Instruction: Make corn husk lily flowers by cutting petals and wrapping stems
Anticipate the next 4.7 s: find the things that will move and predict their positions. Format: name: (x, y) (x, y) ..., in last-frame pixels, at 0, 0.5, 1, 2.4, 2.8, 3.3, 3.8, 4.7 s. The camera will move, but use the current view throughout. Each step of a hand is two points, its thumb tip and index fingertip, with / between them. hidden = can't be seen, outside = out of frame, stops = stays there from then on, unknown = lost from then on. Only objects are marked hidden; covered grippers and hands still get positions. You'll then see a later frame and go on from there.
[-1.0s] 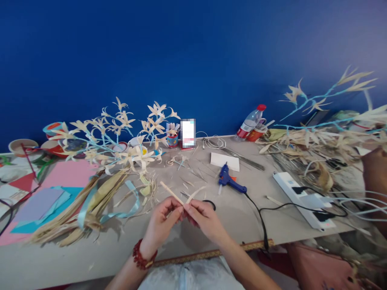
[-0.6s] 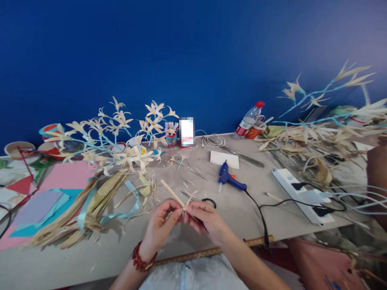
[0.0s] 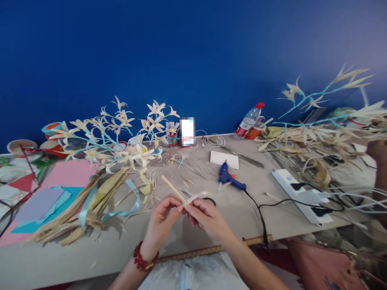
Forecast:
pale corn husk petal: (193, 198) (194, 200) (196, 201) (193, 200) (192, 199) (190, 197) (187, 196) (189, 208)
thin wooden stick: (180, 197) (177, 198) (178, 197) (176, 196) (175, 196) (175, 197) (176, 200) (198, 209)
left hand: (181, 207)/(183, 209) (181, 205)/(182, 209) (181, 205)/(182, 206) (176, 201)/(176, 202) (175, 202)/(175, 202) (176, 204)/(176, 202) (176, 205)/(176, 207) (180, 206)/(180, 211)
right hand: (186, 204)/(185, 216) (186, 206)/(184, 218) (186, 205)/(186, 218) (183, 205)/(182, 215) (180, 202)/(182, 217) (180, 203)/(182, 217) (181, 204)/(182, 220) (198, 205)/(202, 227)

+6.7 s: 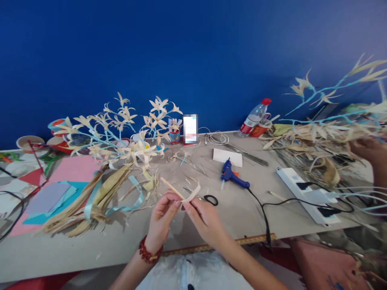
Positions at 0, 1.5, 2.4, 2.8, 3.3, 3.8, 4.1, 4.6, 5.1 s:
pale corn husk petal: (192, 196) (186, 212) (185, 212) (189, 211) (182, 194) (185, 190) (188, 192) (183, 194) (177, 198)
thin wooden stick: (180, 196) (184, 206) (188, 206) (201, 207) (219, 180) (211, 170) stops
left hand: (179, 202)/(180, 203) (182, 210)/(182, 214) (176, 209)/(177, 213) (174, 208)/(175, 212) (173, 201)/(173, 204) (177, 202)/(177, 201) (178, 206)/(181, 202) (182, 202)/(181, 204) (178, 205)/(178, 208)
right hand: (185, 203)/(182, 210) (189, 208)/(197, 228) (193, 209)/(198, 230) (205, 208)/(214, 231) (213, 181)/(212, 170) (187, 201)/(186, 200) (187, 205)/(186, 208) (186, 205)/(188, 209) (188, 209)/(189, 211)

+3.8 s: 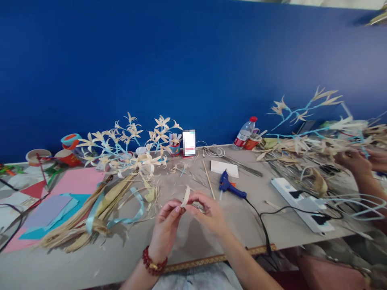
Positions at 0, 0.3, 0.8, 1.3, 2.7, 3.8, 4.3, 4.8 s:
pale corn husk petal: (186, 197) (189, 199) (185, 200) (179, 205) (175, 199) (180, 203) (178, 202) (176, 206)
black-handled scissors: (199, 209) (199, 209) (199, 209) (199, 209) (192, 228) (193, 226) (194, 224) (200, 233)
left hand: (180, 208)/(180, 207) (181, 211)/(183, 208) (184, 208)/(183, 210) (181, 211)/(181, 214) (171, 199)/(169, 200) (178, 202)/(176, 205) (178, 204)/(176, 205) (176, 204)/(175, 204)
right hand: (188, 206)/(187, 206) (189, 210)/(188, 213) (188, 211)/(189, 215) (190, 216)/(190, 218) (195, 241)/(198, 236) (192, 233)/(198, 234) (195, 233)/(198, 232) (205, 244)/(208, 240)

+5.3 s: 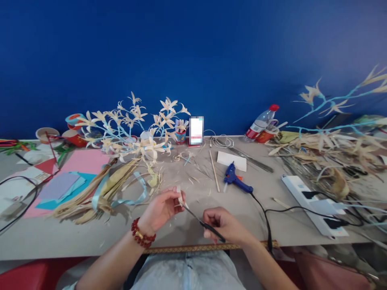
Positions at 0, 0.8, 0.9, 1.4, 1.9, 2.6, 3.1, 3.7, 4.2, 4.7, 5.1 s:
pale corn husk petal: (180, 197) (180, 196) (179, 195) (181, 192) (181, 188) stops
black-handled scissors: (203, 222) (205, 221) (209, 222) (200, 217) (197, 218) stops
right hand: (202, 236)/(212, 229) (204, 235)/(217, 226) (208, 238)/(219, 228) (203, 229)/(204, 223) (202, 231)/(202, 225) (200, 229)/(201, 225) stops

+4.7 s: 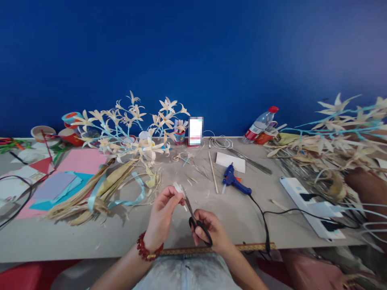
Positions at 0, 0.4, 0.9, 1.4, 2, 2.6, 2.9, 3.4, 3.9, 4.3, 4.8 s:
left hand: (180, 193)/(180, 198) (181, 195)/(181, 198) (181, 195)/(182, 199) (182, 195)/(184, 198) (183, 196)/(184, 201) (185, 199)/(184, 204) (186, 199)/(185, 204) (185, 199)/(184, 203) (187, 202)/(184, 206) (186, 202)/(183, 207) (187, 205)/(184, 210)
right hand: (197, 230)/(197, 228) (198, 231)/(199, 229) (199, 235)/(200, 230) (199, 234)/(200, 231) (198, 234)/(199, 231) (199, 237)/(199, 230) (198, 238)/(199, 231) (198, 235)/(201, 231) (197, 236)/(200, 231) stops

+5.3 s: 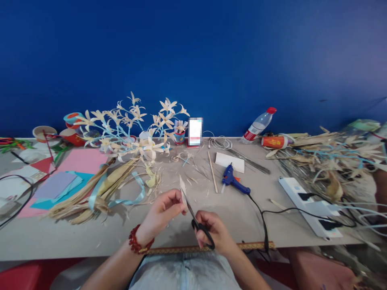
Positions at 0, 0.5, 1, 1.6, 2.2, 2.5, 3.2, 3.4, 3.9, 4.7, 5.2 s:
pale corn husk petal: (183, 191) (183, 192) (183, 193) (181, 204) (189, 205) (188, 206) (186, 199) (183, 198) stops
black-handled scissors: (196, 221) (196, 221) (196, 222) (198, 209) (202, 192) (200, 195) (205, 195) (197, 201) (193, 215) stops
left hand: (186, 203)/(183, 208) (188, 206)/(184, 211) (186, 206)/(182, 211) (183, 206)/(180, 210) (188, 207)/(185, 209) (188, 205)/(184, 209) (186, 201)/(186, 201) (183, 198)/(182, 201) stops
right hand: (197, 234)/(200, 231) (199, 235)/(201, 230) (199, 235)/(201, 230) (196, 222)/(204, 217) (191, 205)/(198, 197) (187, 213)/(195, 200) (190, 204)/(195, 197) (188, 209)/(194, 204) (194, 229)/(197, 224) (191, 228)/(198, 225) (195, 226)/(202, 224)

